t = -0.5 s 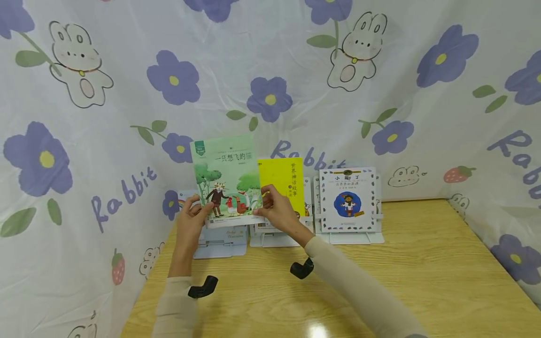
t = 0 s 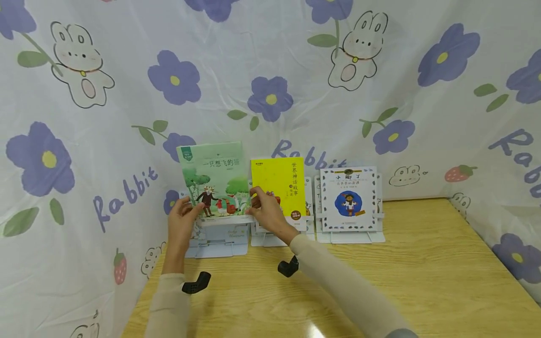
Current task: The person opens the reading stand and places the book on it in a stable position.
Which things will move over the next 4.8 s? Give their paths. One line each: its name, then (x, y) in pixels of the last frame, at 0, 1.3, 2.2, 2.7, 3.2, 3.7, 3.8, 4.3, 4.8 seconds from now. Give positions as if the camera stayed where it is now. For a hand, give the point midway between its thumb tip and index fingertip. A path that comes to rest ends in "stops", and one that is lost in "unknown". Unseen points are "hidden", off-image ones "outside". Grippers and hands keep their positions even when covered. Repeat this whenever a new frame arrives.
green illustrated book: (216, 186) (206, 197) (207, 198) (209, 205) (210, 213) (210, 213) (210, 213) (208, 206) (209, 208)
left hand: (192, 198) (186, 205) (184, 209) (184, 212) stops
right hand: (240, 202) (229, 210) stops

